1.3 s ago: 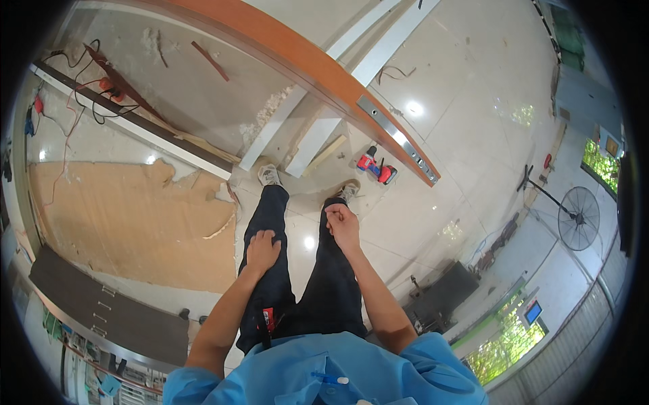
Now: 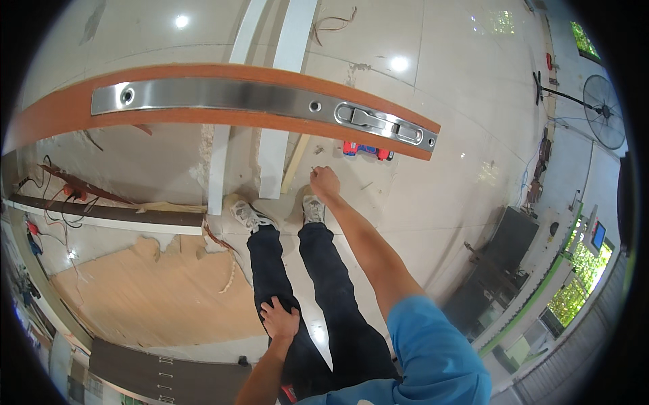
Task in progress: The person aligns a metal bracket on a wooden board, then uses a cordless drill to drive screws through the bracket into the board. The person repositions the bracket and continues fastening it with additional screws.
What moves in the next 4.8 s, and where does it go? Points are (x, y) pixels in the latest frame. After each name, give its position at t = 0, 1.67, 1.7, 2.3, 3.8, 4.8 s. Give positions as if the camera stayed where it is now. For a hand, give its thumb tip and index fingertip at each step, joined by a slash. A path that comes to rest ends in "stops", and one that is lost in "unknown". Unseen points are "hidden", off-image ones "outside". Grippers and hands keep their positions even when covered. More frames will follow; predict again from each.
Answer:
left hand: (292, 310)/(273, 301) (289, 299)/(270, 291) (289, 299)/(269, 290) (285, 292)/(267, 286) stops
right hand: (314, 172)/(315, 174) (327, 289)/(336, 269) (326, 288)/(336, 269) (325, 276)/(335, 262) (316, 282)/(329, 269) (316, 285)/(328, 271)

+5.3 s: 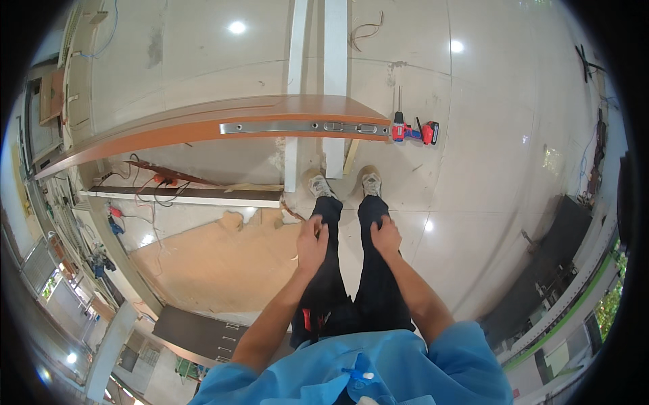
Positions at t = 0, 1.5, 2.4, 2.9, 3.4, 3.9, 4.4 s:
long steel flush bolt bracket: (302, 127) (271, 132) (343, 138) (346, 126) (337, 121) (333, 122) (303, 122)
left hand: (325, 227)/(320, 218) (330, 143)/(315, 156) (318, 135)/(295, 145) (335, 131)/(313, 138) (320, 118)/(300, 122) (318, 117)/(297, 122) (348, 128)/(363, 124)
right hand: (374, 224)/(384, 219) (339, 140)/(322, 157) (324, 134)/(315, 135) (315, 127)/(309, 124) (308, 122)/(306, 114) (303, 123)/(299, 116) (314, 118)/(302, 118)

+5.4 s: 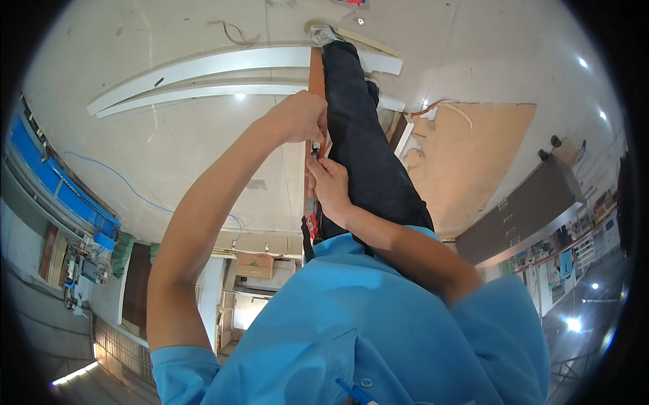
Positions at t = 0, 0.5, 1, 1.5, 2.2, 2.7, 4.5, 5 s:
left hand: (318, 141)/(314, 129) (315, 141)/(314, 126) (314, 140)/(311, 127) (314, 141)/(313, 127) (317, 143)/(317, 125) (313, 140)/(311, 125) (317, 143)/(317, 128) (326, 121)/(310, 120)

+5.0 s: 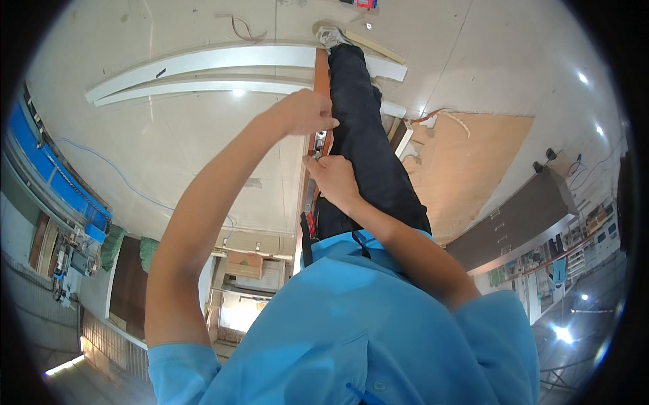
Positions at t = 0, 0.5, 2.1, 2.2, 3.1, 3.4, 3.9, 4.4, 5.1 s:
long steel flush bolt bracket: (317, 151) hidden hidden hidden hidden (255, 182) (338, 132) (341, 125) (349, 92)
left hand: (334, 122)/(317, 121) (344, 109)/(329, 116) (349, 123)/(337, 129) (351, 123)/(335, 127) (350, 179)/(349, 154) (164, 193)/(169, 174) (312, 184)/(309, 177) (333, 178)/(329, 174) (332, 147)/(331, 151)
right hand: (308, 161)/(319, 178) (311, 158)/(319, 165) (316, 172)/(325, 182) (315, 170)/(323, 178) (341, 171)/(337, 168) (304, 178)/(297, 167) (365, 84)/(358, 76) (349, 93)/(339, 87) (368, 9)/(365, 11)

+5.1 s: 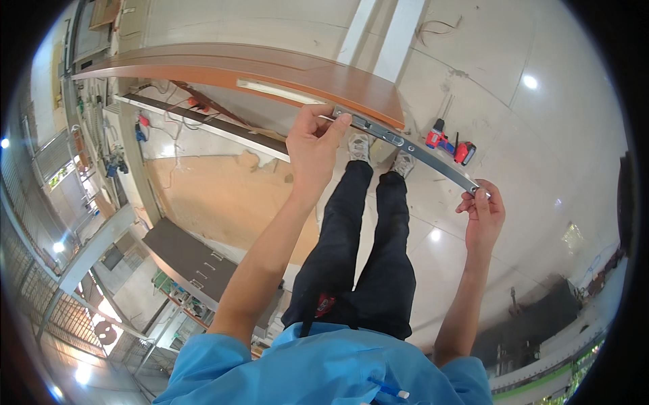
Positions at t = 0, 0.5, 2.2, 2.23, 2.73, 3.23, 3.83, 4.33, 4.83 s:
long steel flush bolt bracket: (414, 150) (461, 174) (467, 165) (467, 164) (467, 169) (459, 165) (439, 154) (408, 134) (420, 138)
left hand: (348, 117)/(333, 110) (435, 173)/(434, 178) (439, 143)/(446, 149) (439, 142)/(447, 148) (439, 145)/(449, 150) (420, 135)/(440, 148) (378, 123)/(360, 141) (271, 81)/(248, 92) (214, 40)/(221, 55)
right hand: (480, 189)/(473, 180) (510, 210)/(505, 201) (517, 197)/(510, 191) (517, 197)/(510, 191) (513, 204)/(508, 197) (514, 204)/(508, 199) (501, 192)/(494, 192) (501, 155)/(484, 143) (496, 149)/(475, 159)

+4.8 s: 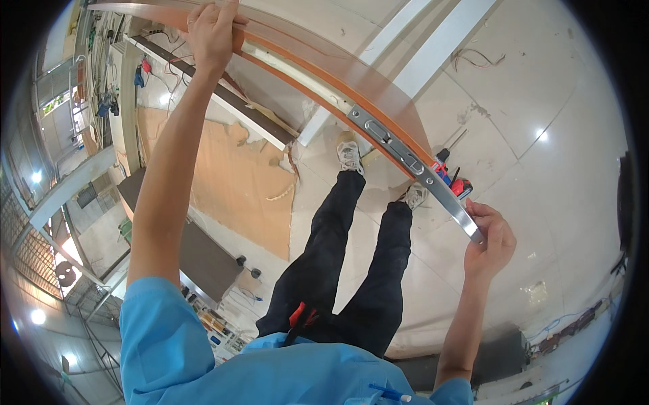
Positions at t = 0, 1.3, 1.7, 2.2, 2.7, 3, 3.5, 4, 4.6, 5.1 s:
long steel flush bolt bracket: (427, 178) (362, 123) (354, 129) (342, 136) (336, 129) (338, 125) (322, 123) (316, 116) (333, 136) (338, 138)
left hand: (230, 3)/(235, 21) (232, 16)/(240, 23) (244, 17)/(242, 31) (235, 29)/(237, 42) (238, 34)/(242, 42) (243, 28)/(237, 43) (230, 34)/(235, 40) (223, 23)/(225, 33) (364, 166)/(372, 129) (363, 162)/(373, 130)
right hand: (501, 220)/(476, 220) (471, 165)/(440, 128) (484, 178)/(414, 142) (466, 191)/(411, 174) (450, 180)/(417, 174) (445, 170)/(420, 171) (470, 155)/(416, 150) (395, 181)/(394, 170) (380, 176)/(384, 173) (379, 171)/(384, 172)

